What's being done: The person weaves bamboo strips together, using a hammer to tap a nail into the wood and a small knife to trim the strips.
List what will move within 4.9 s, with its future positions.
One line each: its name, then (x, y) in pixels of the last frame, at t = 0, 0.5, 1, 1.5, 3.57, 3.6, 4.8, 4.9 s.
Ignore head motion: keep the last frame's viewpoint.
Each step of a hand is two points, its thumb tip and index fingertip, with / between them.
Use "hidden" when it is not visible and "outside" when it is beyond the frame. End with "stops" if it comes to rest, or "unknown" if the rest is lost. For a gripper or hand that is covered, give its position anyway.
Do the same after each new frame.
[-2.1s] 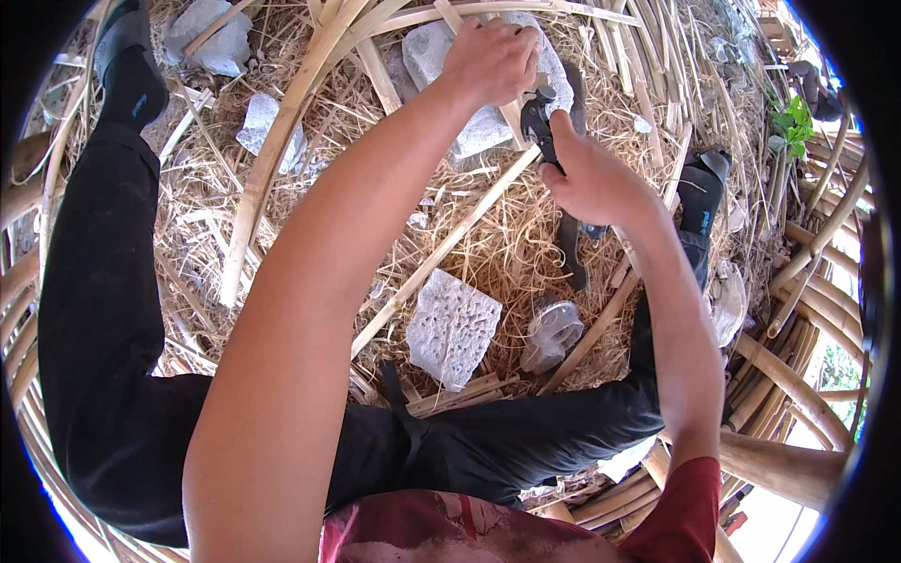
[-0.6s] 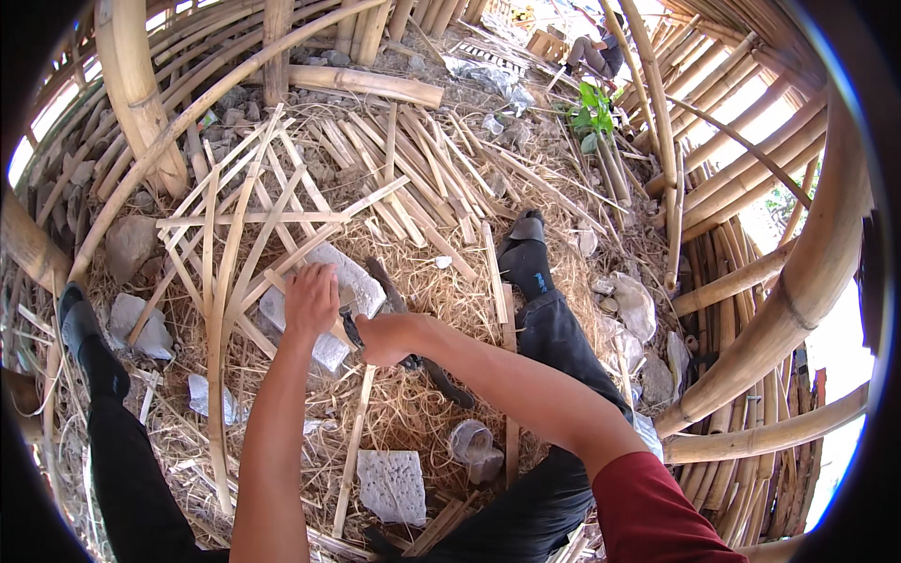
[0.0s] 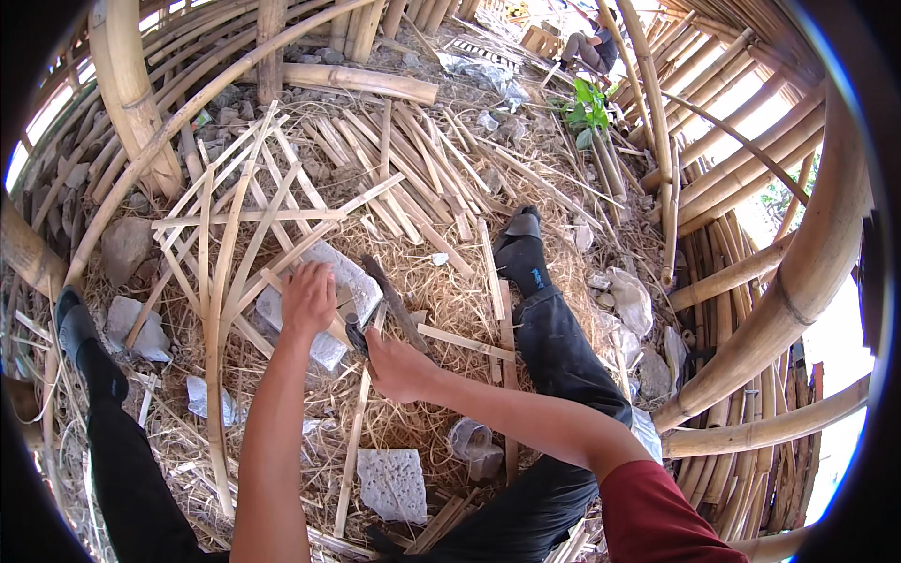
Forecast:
black multi-tool hammer: (360, 343) (361, 327) (354, 322) (353, 314) (350, 306) (353, 306) (382, 329) (381, 328)
short bamboo strip: (335, 327) (335, 317) (337, 322) (329, 316) (341, 310) (342, 311) (340, 305) (339, 304)
left hand: (326, 278)/(326, 267) (333, 270)/(327, 260) (332, 271)/(327, 263) (315, 255)/(317, 243) (310, 267)/(306, 240) stops
right hand: (374, 371)/(377, 351) (373, 347)/(374, 324) (390, 328)/(379, 314) (390, 320)/(376, 308) (362, 287)/(367, 290) (364, 286)/(368, 288) (387, 337)/(379, 315) (383, 340)/(376, 316)

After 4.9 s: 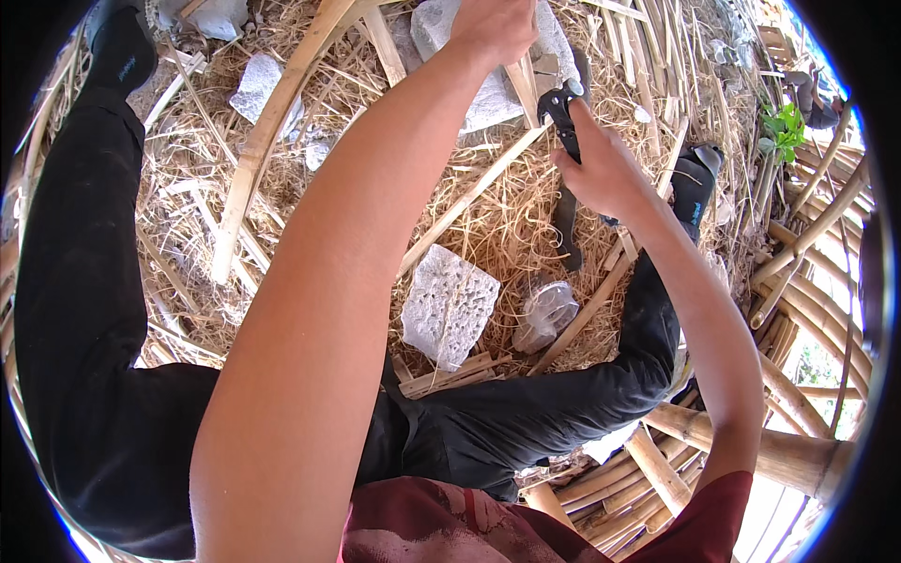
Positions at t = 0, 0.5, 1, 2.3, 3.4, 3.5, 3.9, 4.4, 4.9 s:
black multi-tool hammer: (570, 138) (559, 148) (577, 184) (573, 110) (589, 94) (577, 91) (565, 77) (553, 112) (574, 248)
left hand: (520, 18)/outside (517, 18)/outside (529, 8)/outside (525, 16)/outside (523, 12)/outside (523, 11)/outside (527, 2)/outside (521, 10)/outside outside
right hand: (565, 151)/(572, 121) (540, 148)/(562, 136) (552, 158)/(572, 152) (588, 122)/(582, 92) (631, 59)/(620, 63) (617, 46)/(603, 55) (577, 12)/(577, 25) (529, 43)/(537, 56) (591, 195)/(594, 184)

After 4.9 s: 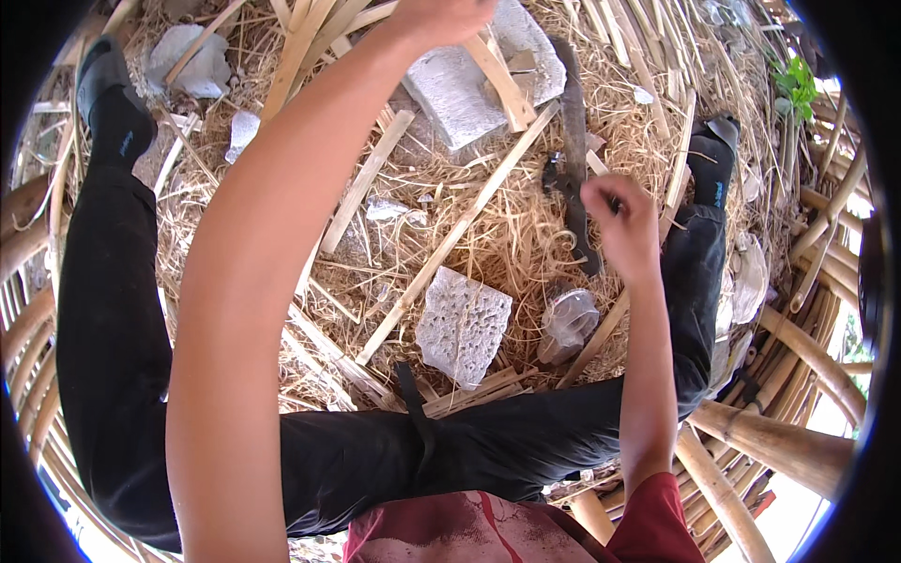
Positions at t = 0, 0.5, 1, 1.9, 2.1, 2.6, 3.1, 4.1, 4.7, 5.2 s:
short bamboo strip: (490, 68) (304, 38) (177, 53) (402, 156) (412, 173) (459, 45) (421, 39) (433, 67) stops
left hand: outside outside/(257, 46) outside/(204, 62) (351, 185)/(352, 153) (402, 198)/(394, 161) outside (333, 45)/(327, 22) (335, 86)/(361, 11) stops
right hand: (592, 192)/(596, 179) (496, 130)/(514, 134) (539, 199)/(547, 187) (465, 213)/(490, 173) (438, 208)/(447, 181) (489, 106)/(490, 81) (461, 89)/(454, 63) (485, 126)/(498, 101) (484, 120)/(496, 99) (491, 101)/(493, 104)

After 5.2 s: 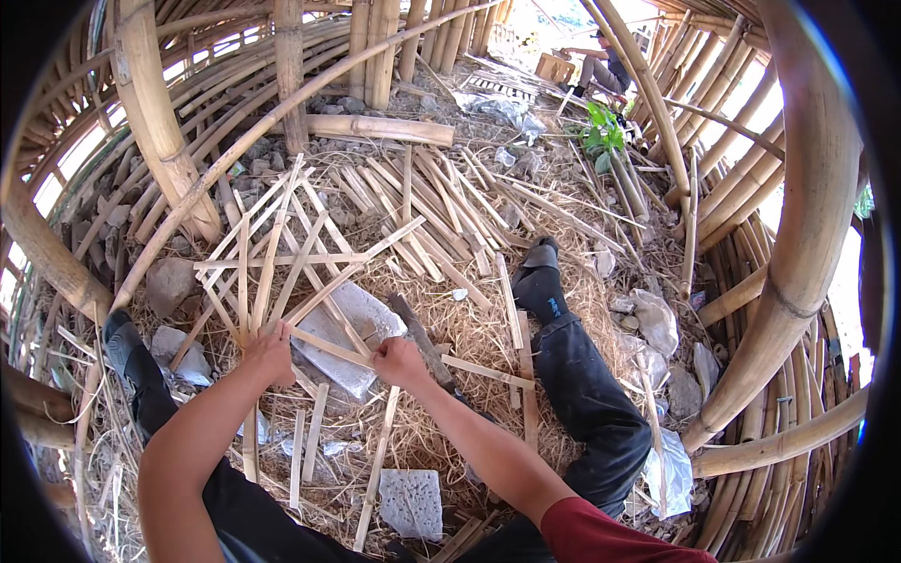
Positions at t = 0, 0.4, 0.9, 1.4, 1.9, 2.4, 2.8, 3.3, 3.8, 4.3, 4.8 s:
left hand: (283, 376)/(281, 323) (283, 376)/(280, 322) (285, 377)/(280, 322) (285, 371)/(281, 321) (286, 367)/(282, 322) (282, 361)/(285, 320) (276, 358)/(283, 325) (279, 359)/(283, 323) (287, 361)/(282, 327) (309, 334)/(286, 329) (280, 330)/(257, 325)
right hand: (373, 356)/(377, 356) (397, 344)/(407, 338) (374, 368)/(379, 356) (374, 373)/(377, 362) (375, 374)/(376, 364) (379, 371)/(381, 361) (374, 375)/(383, 354) (376, 371)/(383, 359) (371, 371)/(377, 362) (374, 363)/(379, 368) (372, 361)/(375, 370)

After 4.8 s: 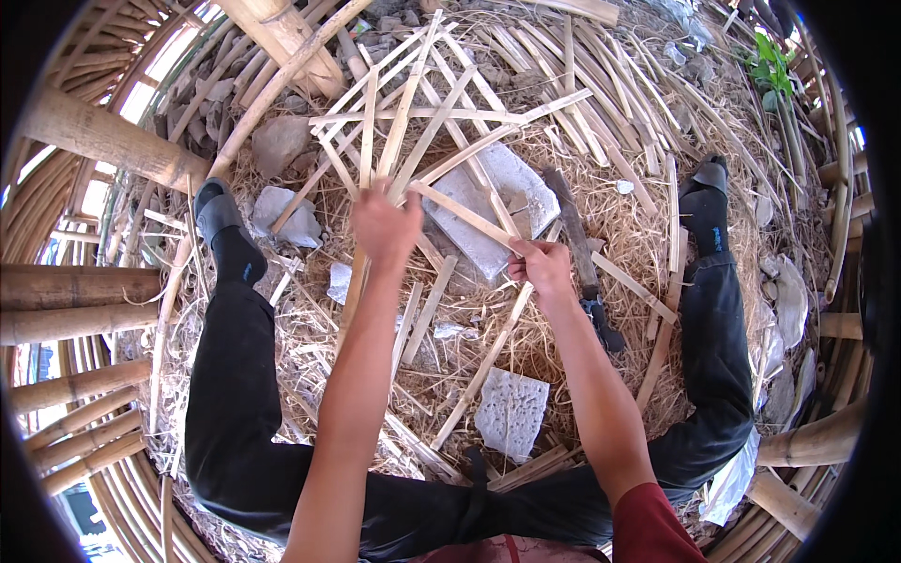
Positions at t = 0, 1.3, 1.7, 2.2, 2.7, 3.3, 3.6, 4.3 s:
short bamboo strip: (466, 214) (549, 261) (550, 259) (551, 261) (557, 267) (554, 266) (556, 263) (562, 264)
woven bamboo frame: (398, 127) (500, 147) (496, 147) (496, 146) (494, 161) stops
left hand: (405, 190)/(377, 183) (487, 223)/(448, 242) (472, 223)/(431, 229) (522, 265)/(515, 227) (535, 282)/(536, 240) (524, 290)/(534, 241) stops
right hand: (510, 240)/(510, 252) (591, 304)/(585, 311) (595, 301)/(589, 309) (592, 299)/(587, 308) (595, 299)/(587, 315) (603, 343)/(608, 345) (598, 404)/(600, 403) (603, 402)/(606, 402)

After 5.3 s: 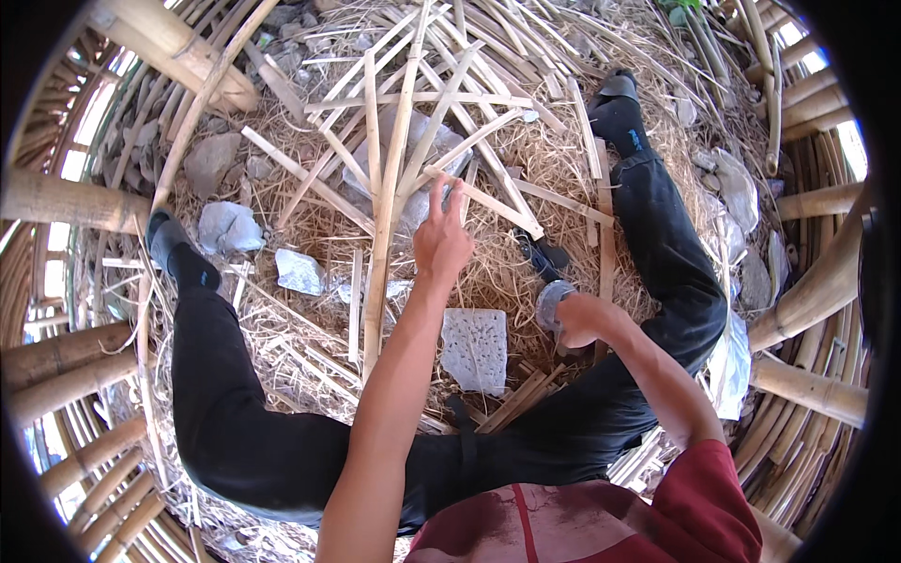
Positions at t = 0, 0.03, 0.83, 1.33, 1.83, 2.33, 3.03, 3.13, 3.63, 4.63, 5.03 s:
short bamboo strip: (486, 200) (486, 200) (486, 198) (487, 198) (489, 198) (487, 198) (487, 202) (487, 201) (465, 200) hidden hidden
small nail: hidden hidden hidden hidden hidden (563, 246) (501, 173) (469, 164) (440, 167) (432, 167) (432, 168)
left hand: (461, 234)/(458, 184) (460, 234)/(458, 184) (461, 235)/(458, 183) (461, 234)/(459, 183) (459, 235)/(458, 184) (460, 234)/(459, 183) (457, 234)/(458, 185) (462, 236)/(460, 187) (467, 234)/(465, 192) (439, 171)/(436, 167) (440, 168)/(436, 167)
right hand: (572, 332)/(571, 326) (572, 333)/(571, 327) (564, 323)/(565, 319) (568, 288)/(570, 286) (564, 251)/(568, 243) (574, 247)/(573, 236) (506, 177)/(507, 173) (476, 167)/(477, 162) (446, 162)/(447, 160) (442, 164)/(440, 161) (442, 166)/(438, 164)

